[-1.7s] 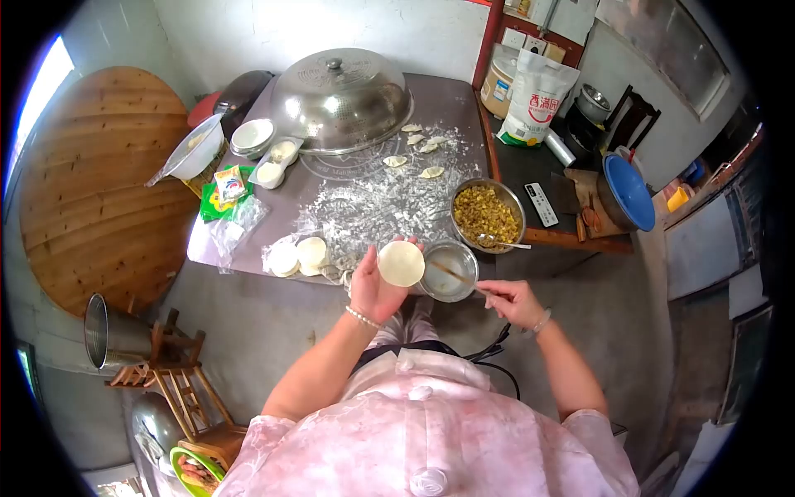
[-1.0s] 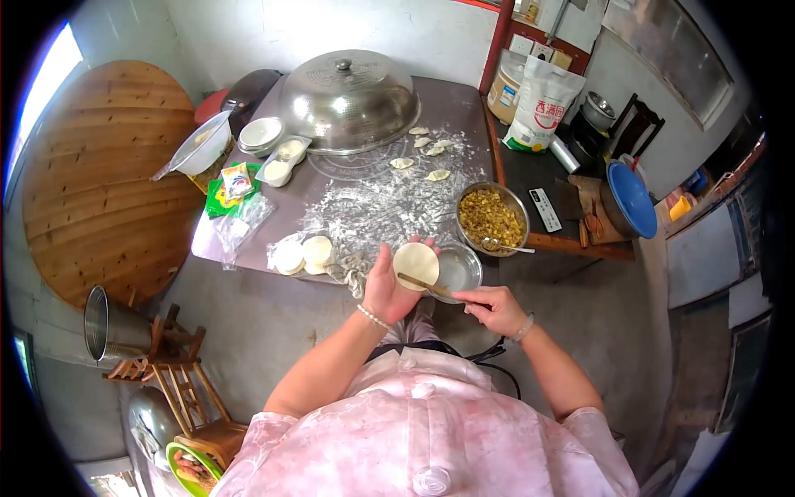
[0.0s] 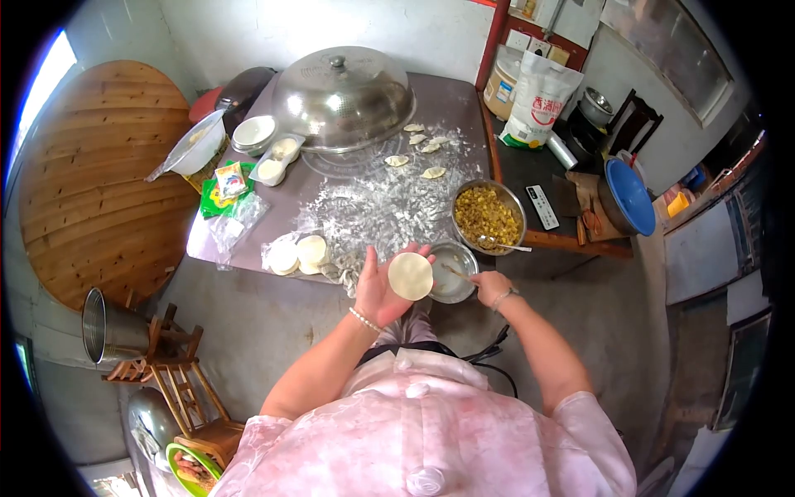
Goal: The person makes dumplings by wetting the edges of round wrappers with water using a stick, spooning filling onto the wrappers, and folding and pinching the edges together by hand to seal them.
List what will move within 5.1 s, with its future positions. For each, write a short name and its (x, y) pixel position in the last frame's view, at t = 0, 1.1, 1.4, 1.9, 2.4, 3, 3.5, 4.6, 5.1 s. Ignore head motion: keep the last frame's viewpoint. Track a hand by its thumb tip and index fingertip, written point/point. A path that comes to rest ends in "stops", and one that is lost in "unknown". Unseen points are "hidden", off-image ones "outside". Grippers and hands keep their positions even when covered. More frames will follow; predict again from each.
wooden stick: (457, 273) (421, 282) (425, 276) (440, 267) (438, 250) (447, 255) stops
metal spoon: (503, 245) (503, 245) (503, 245) (503, 245) (503, 245) (503, 245) (507, 240) (485, 232) (488, 234)
right hand: (482, 287)/(472, 280) (464, 303)/(447, 286) (467, 303)/(448, 284) (471, 296)/(458, 275) (451, 265)/(442, 255) (485, 248)/(481, 239) (509, 247)/(516, 251) (489, 238)/(486, 241) (495, 238)/(491, 240)

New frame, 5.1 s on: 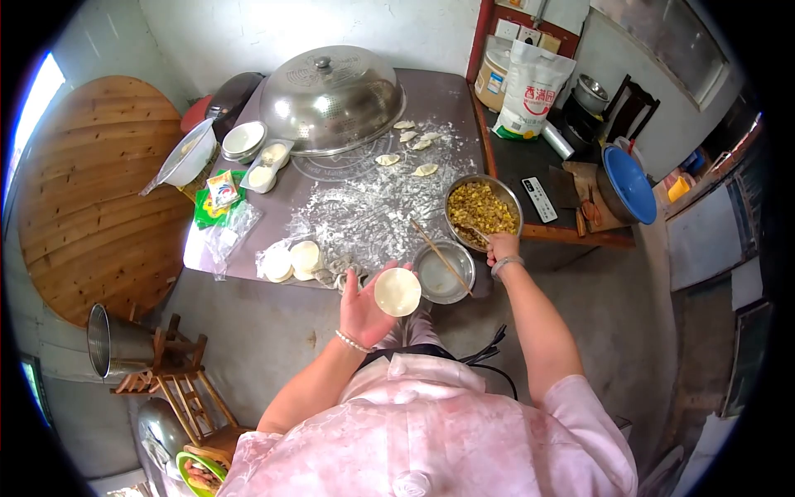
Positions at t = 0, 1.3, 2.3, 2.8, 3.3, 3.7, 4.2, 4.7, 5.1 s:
metal spoon: (479, 235) (410, 265) (414, 268) (449, 251) (507, 242) (495, 234) (476, 238) (484, 228) (435, 246)
round dumpling wrapper: (397, 292) (403, 254) stops
left hand: (346, 268)/(397, 263) (361, 239)/(399, 228) (359, 240)/(398, 233) (361, 240)/(402, 230) (354, 244)/(395, 235) (353, 244)/(396, 236) unknown
right hand: (490, 235)/(486, 237) (455, 278)/(450, 267) (458, 281)/(451, 273) (476, 263)/(470, 257) (522, 258)/(522, 258) (509, 251)/(510, 254) (487, 246)/(486, 251) (502, 242)/(498, 244) (472, 260)/(465, 264)

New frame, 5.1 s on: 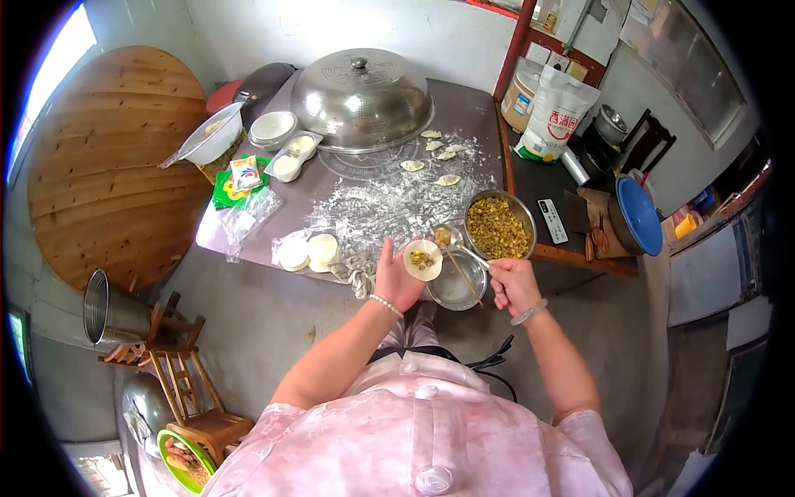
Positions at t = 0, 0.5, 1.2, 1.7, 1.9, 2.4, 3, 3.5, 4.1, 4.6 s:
metal spoon: (462, 248) (456, 261) (503, 256) (519, 248) stops
round dumpling wrapper: (422, 260) (424, 259) (426, 262) (436, 274) (437, 277) (442, 285) (449, 291) (454, 293) (457, 301) (463, 303)
left hand: (385, 240)/(422, 237) (390, 237)/(428, 235) (391, 241)/(428, 240) (400, 246)/(441, 249) (402, 247)/(445, 252) (415, 258)/(455, 262) (432, 273)/(467, 273) (459, 303)/(462, 270) (459, 307)/(462, 292) (449, 301)/(451, 293)
right hand: (491, 267)/(484, 270) (476, 278)/(475, 274) (515, 268)/(516, 270) (464, 293)/(457, 286) (462, 296)/(456, 291) (461, 294)/(463, 289) (465, 285)/(468, 283) (472, 290)/(479, 274) (477, 299)/(485, 282) (471, 310)/(476, 292)

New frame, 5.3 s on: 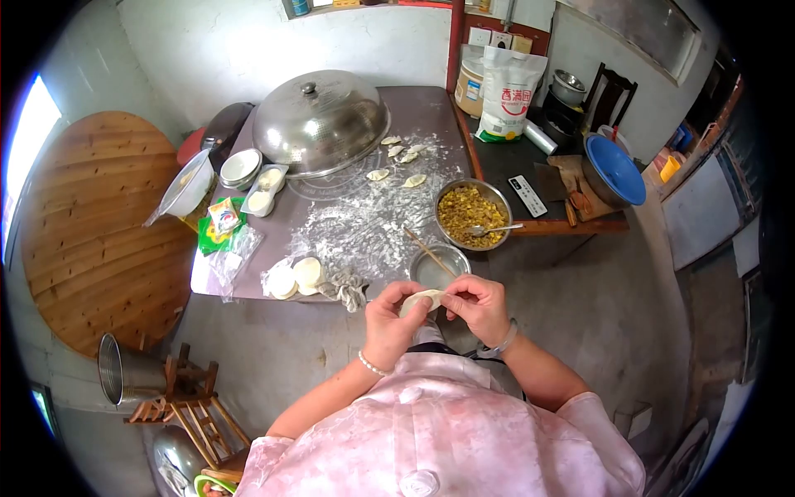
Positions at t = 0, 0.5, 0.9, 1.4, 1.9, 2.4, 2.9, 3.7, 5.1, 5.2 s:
round dumpling wrapper: (424, 301) (424, 305) (428, 306) (427, 303) (427, 311) (436, 305) (434, 302) (441, 298) (436, 304) (436, 304)
left hand: (427, 300)/(425, 290) (431, 305)/(427, 299) (436, 308)/(431, 295) (432, 303)/(429, 298) (437, 314)/(433, 303) (441, 311)/(431, 274) (400, 268)/(426, 270) (422, 275)/(428, 262) (437, 314)/(430, 287) (437, 314)/(432, 294)

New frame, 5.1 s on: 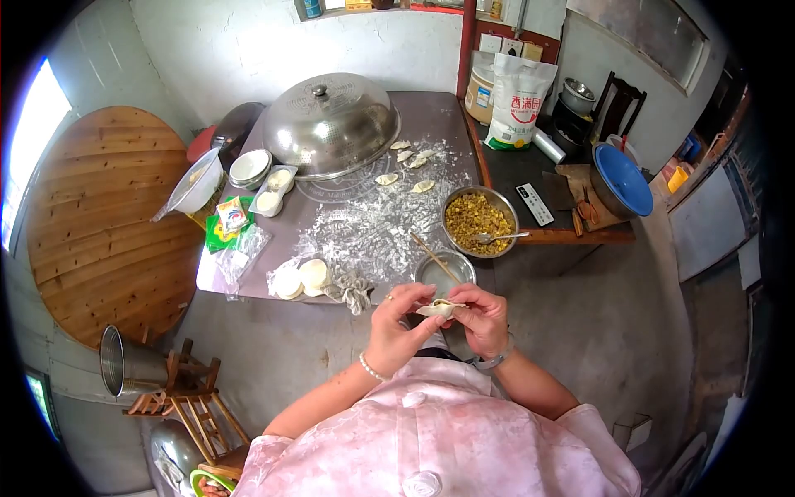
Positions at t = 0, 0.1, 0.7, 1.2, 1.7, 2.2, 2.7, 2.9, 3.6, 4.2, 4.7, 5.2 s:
round dumpling wrapper: (440, 309) (439, 309) (435, 311) (437, 315) (442, 315) (444, 314) (449, 314) (447, 316) (442, 314) (436, 287) (437, 286) (431, 249)
left hand: (440, 319)/(434, 293) (440, 320)/(436, 299) (435, 316)/(436, 303) (437, 317)/(435, 310) (443, 318)/(441, 308) (435, 315)/(432, 303) (433, 316)/(433, 311) (436, 317)/(435, 311) (422, 312)/(424, 304) (440, 314)/(439, 322) (421, 309)/(422, 309) (387, 314)/(391, 318)
right hand: (454, 309)/(450, 302) (454, 309)/(449, 302) (445, 312)/(443, 306) (445, 318)/(449, 309) (454, 315)/(455, 307) (449, 310)/(446, 308) (445, 312)/(448, 306) (446, 311)/(447, 305) (435, 325)/(430, 309) (430, 296)/(429, 284) (429, 291)/(428, 282) (430, 245)/(423, 246)

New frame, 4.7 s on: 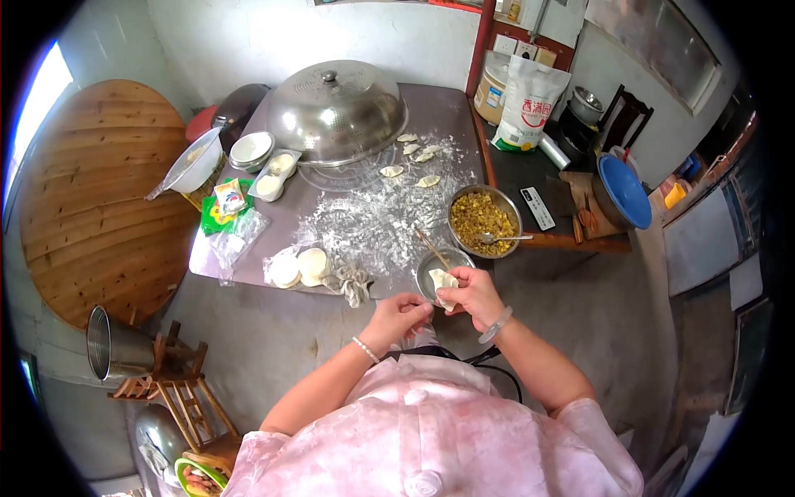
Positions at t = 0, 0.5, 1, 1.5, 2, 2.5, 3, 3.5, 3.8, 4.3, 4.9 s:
round dumpling wrapper: (443, 285) (437, 247) (408, 149) stops
round dumpling wrapper: (313, 261) (313, 261) (313, 261) (313, 261) (310, 261) (311, 259) (311, 260) (311, 260) (311, 257) (311, 262) (371, 291)
left hand: (429, 308)/(428, 308) (390, 310)/(394, 314) (378, 306)/(381, 312) (328, 290)/(327, 295) (302, 264)/(296, 257) (300, 261)/(297, 261) (298, 260)/(296, 261) (298, 261)/(298, 262) (299, 255)/(298, 255) (323, 276)/(315, 269) (356, 296)/(352, 293)
right hand: (438, 290)/(437, 280) (437, 242)/(430, 243) (451, 235)/(447, 233) (470, 262)/(467, 266) (466, 278)/(461, 280) (469, 282)/(464, 284) (464, 283)/(460, 284) (463, 282)/(459, 284) (456, 282)/(452, 282) (370, 301)/(367, 275) (376, 295)/(368, 291)

